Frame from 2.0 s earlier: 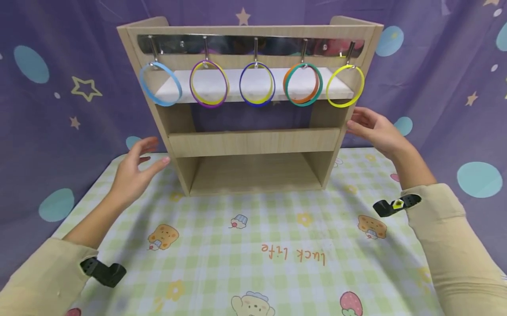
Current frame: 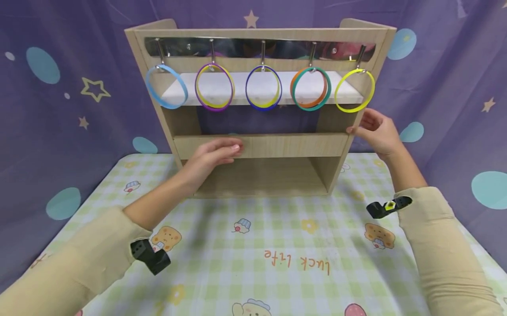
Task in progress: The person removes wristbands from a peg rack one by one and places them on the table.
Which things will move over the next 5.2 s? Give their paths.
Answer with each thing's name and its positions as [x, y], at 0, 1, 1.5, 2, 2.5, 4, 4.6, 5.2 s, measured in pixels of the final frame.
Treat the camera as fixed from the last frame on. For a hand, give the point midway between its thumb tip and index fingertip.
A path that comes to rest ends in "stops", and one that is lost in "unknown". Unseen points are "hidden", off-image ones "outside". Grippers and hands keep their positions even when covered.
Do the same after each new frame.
left hand: [234, 146] [267, 148] [286, 140] [304, 133] [322, 125] [333, 93] [342, 92] [348, 95]

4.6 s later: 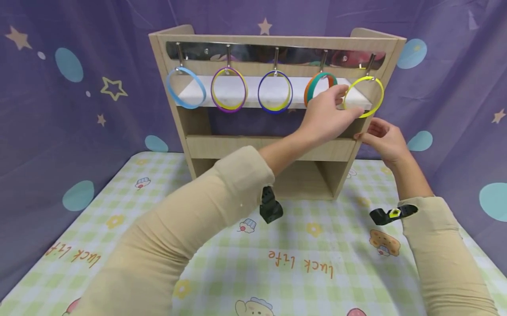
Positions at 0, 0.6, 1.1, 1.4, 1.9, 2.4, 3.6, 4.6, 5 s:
yellow wristband: [364, 97] [372, 97] [374, 96] [372, 96] [374, 97] [381, 95] [374, 113] [345, 158] [338, 168]
left hand: [351, 98] [358, 101] [359, 102] [358, 102] [358, 102] [360, 98] [354, 109] [327, 153] [320, 161]

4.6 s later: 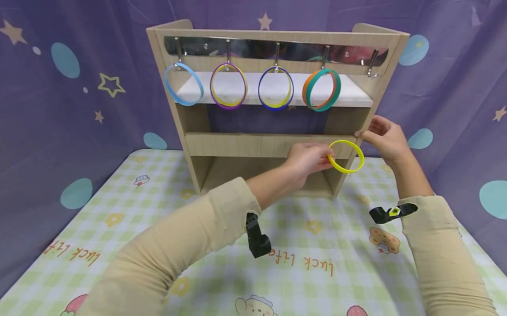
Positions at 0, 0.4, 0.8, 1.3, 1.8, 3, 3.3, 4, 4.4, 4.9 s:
yellow wristband: [346, 156] [338, 166] [334, 175] [332, 182] [328, 187] [324, 211] [327, 215] [334, 212] [337, 215] [335, 217]
left hand: [327, 151] [321, 159] [318, 170] [315, 176] [313, 182] [310, 205] [313, 209] [318, 208] [321, 212] [320, 213]

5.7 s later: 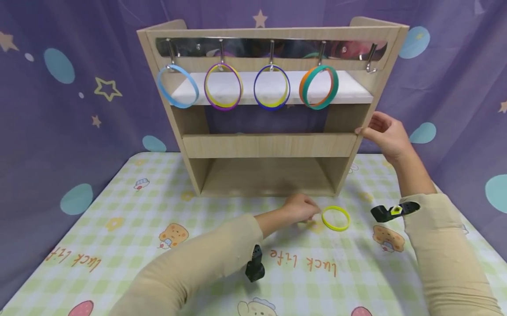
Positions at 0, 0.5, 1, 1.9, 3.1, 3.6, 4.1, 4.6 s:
teal green wristband: [321, 87] [321, 87] [321, 87] [321, 87] [322, 87] [326, 85] [330, 78] [345, 105]
left hand: [313, 211] [312, 199] [315, 178] [318, 134] [312, 106] [311, 98] [314, 90] [323, 105]

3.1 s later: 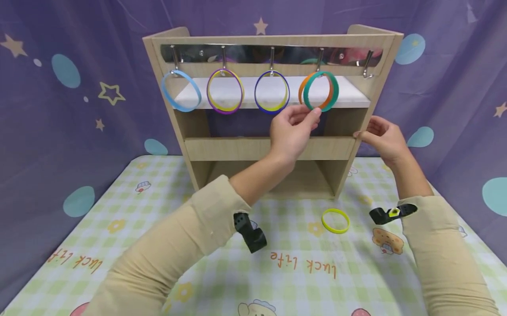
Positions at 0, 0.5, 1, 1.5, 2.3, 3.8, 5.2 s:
teal green wristband: [321, 91] [324, 90] [329, 83] [343, 109] [340, 160] [322, 187] [314, 208]
left hand: [311, 110] [310, 102] [312, 95] [322, 109] [323, 149] [307, 179] [301, 200]

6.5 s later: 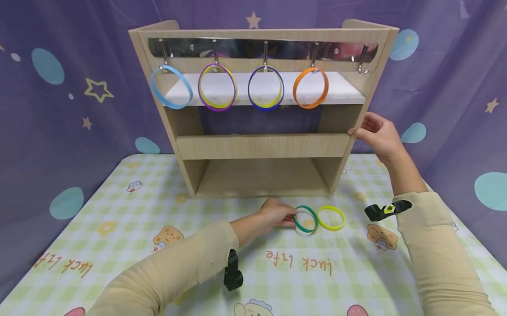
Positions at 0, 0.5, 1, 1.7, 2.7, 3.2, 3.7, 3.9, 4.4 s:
left hand: [292, 212] [293, 213] [292, 213] [284, 209] [288, 172] [295, 155] [302, 133] [302, 123] [303, 112]

